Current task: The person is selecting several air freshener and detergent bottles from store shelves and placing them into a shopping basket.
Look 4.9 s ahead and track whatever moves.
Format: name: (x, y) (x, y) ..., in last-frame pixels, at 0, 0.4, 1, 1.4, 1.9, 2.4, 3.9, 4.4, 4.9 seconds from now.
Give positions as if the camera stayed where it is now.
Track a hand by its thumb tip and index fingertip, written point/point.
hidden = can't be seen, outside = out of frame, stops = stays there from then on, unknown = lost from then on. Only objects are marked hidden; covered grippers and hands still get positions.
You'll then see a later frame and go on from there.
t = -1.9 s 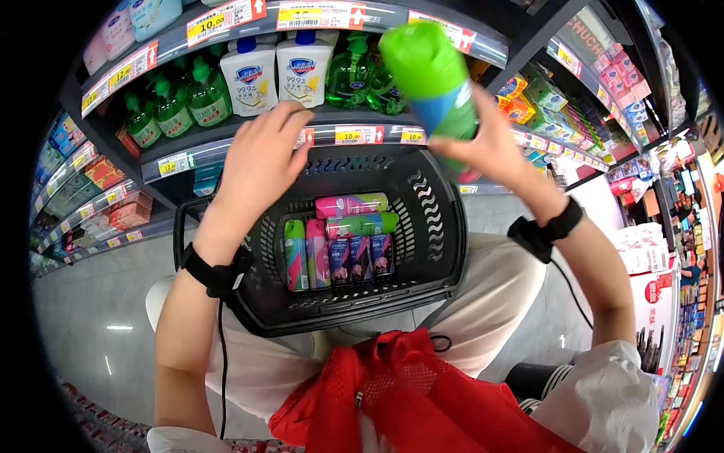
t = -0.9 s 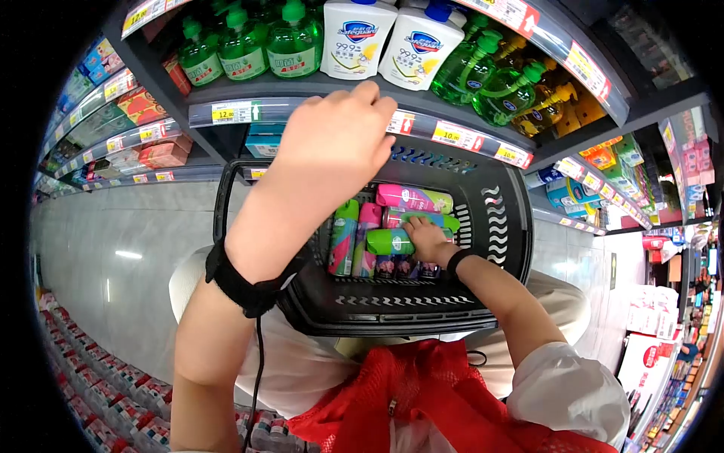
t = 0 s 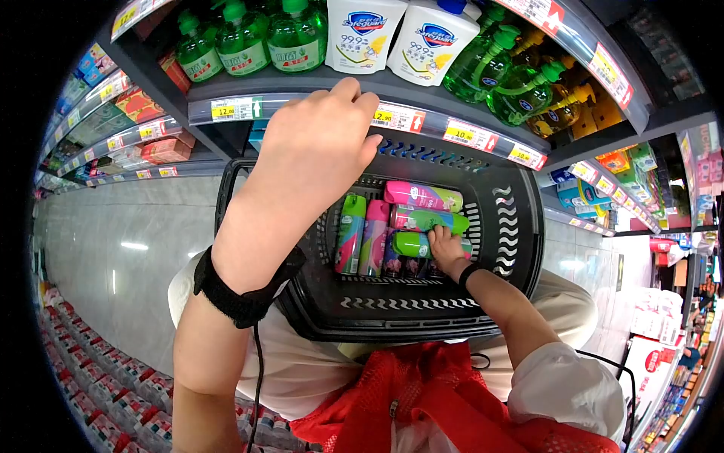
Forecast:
orange-capped air freshener jar: hidden hidden hidden hidden hidden (634, 56) (385, 167) (391, 196) (358, 193)
left hand: (367, 134)/(366, 105) (372, 136)/(369, 108) (373, 143)/(367, 113) (370, 150)/(364, 120) (364, 146)/(361, 116) (438, 145)/(438, 80) (396, 206)/(385, 119) (379, 227)/(396, 148) (334, 186)/(344, 114)
right hand: (437, 246)/(435, 233) (447, 244)/(450, 235) (420, 207)/(433, 223) unknown

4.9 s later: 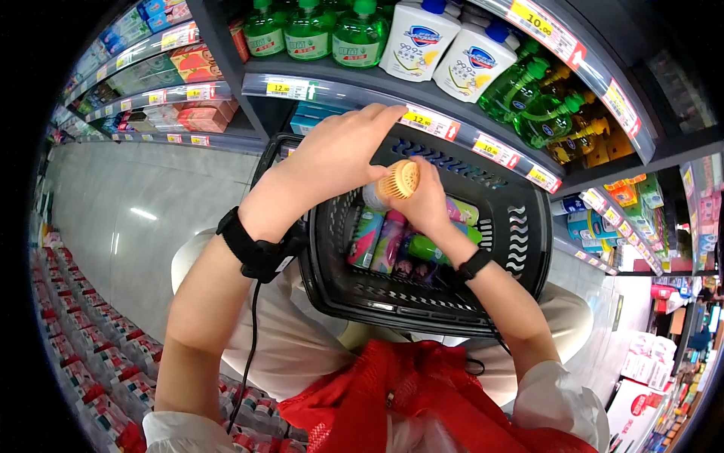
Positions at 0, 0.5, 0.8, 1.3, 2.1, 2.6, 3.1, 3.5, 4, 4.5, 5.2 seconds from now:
orange-capped air freshener jar: (391, 185) (363, 213) (357, 224) (365, 183) (373, 177) (364, 173) stops
black plastic shopping basket: (421, 236) (421, 236) (421, 236) (421, 236) (421, 236) (421, 236) (421, 236) (421, 236) (419, 240) (414, 242) (390, 232)
left hand: (381, 166)/(400, 107) (340, 148)/(354, 103) (335, 148)/(347, 104) (338, 149)/(351, 107) (339, 149)/(352, 108) (374, 122)/(387, 82) (431, 84)/(447, 54) (389, 150)/(392, 130) (367, 191)/(366, 166) (368, 154)/(370, 134) (327, 135)/(331, 120)
right hand: (389, 193)/(414, 153) (359, 204)/(369, 186) (353, 215)/(358, 200) (361, 191)/(376, 160) (366, 182)/(392, 157) (403, 182)/(415, 179) (529, 204)/(529, 197) (545, 206)/(553, 208) (532, 225)/(548, 222) (523, 225)/(548, 220) (498, 220)/(534, 217)

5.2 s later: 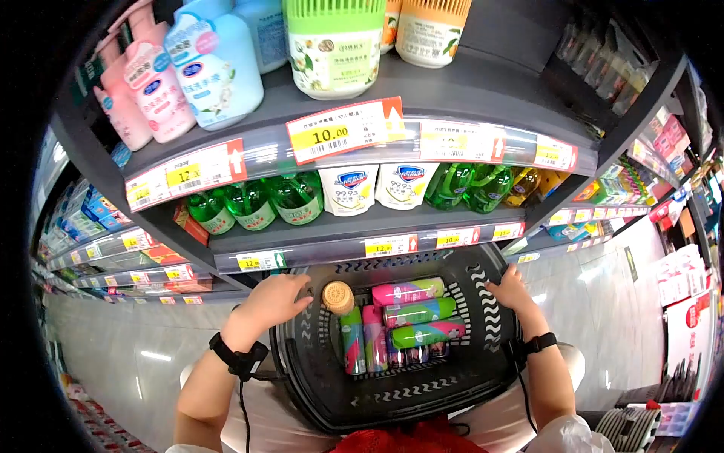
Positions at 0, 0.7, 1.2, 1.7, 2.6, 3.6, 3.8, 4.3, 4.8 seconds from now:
green-capped air freshener jar: (335, 41) (335, 41) outside (410, 305) (371, 318) (371, 309) stops
left hand: (310, 298)/(307, 280) (334, 295)/(334, 267) (319, 273)/(322, 233) (364, 353)/(366, 266) (375, 326)/(371, 289) (375, 315)/(376, 285) (394, 306)/(385, 283) (400, 284)/(397, 291) (395, 290)/(387, 288)
right hand: (483, 286)/(513, 263) (378, 70)/outside (306, 28)/outside (382, 356)/(443, 253) (460, 290)/(480, 243) (496, 281)/(514, 242) (519, 267)/(540, 229) (536, 257)/(554, 228) (516, 257)/(537, 226)

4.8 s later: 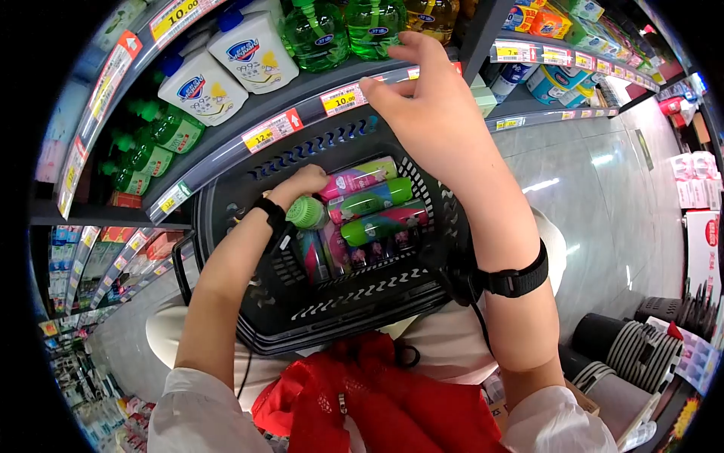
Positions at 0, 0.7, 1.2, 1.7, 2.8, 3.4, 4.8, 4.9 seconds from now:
green-capped air freshener jar: (307, 213) (309, 214) (311, 205) (304, 205) (308, 205) (298, 239) (275, 236) (274, 236)
left hand: (329, 181)/(324, 180) (304, 226)/(304, 195) (303, 212)/(307, 181) (284, 220)/(284, 183) (299, 218)/(299, 181) (285, 254)/(298, 214) (276, 230)/(279, 215) (276, 232)/(279, 216)
right hand: (365, 81)/(411, 33) (366, 83)/(408, 42) (365, 86)/(404, 45) (360, 87)/(398, 47) (357, 89)/(394, 55) (353, 92)/(391, 51) (355, 92)/(391, 59) (354, 91)/(390, 59)

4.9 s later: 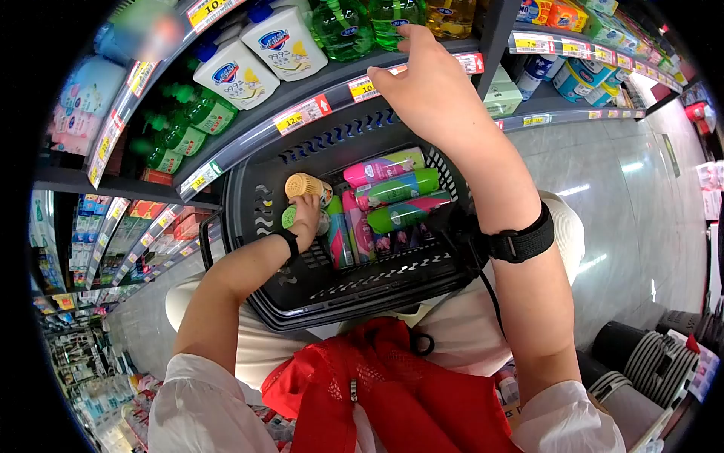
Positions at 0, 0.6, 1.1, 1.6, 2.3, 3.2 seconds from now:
green-capped air freshener jar: hidden hidden (144, 6) (140, 11) hidden (235, 75)
left hand: (303, 215)/(307, 201) (298, 78)/(295, 70) unknown
right hand: (374, 71)/(407, 44) (373, 84)/(399, 41) (368, 99)/(390, 52) (366, 101)/(388, 51) (366, 112)/(387, 63) (324, 86)/(274, 68)

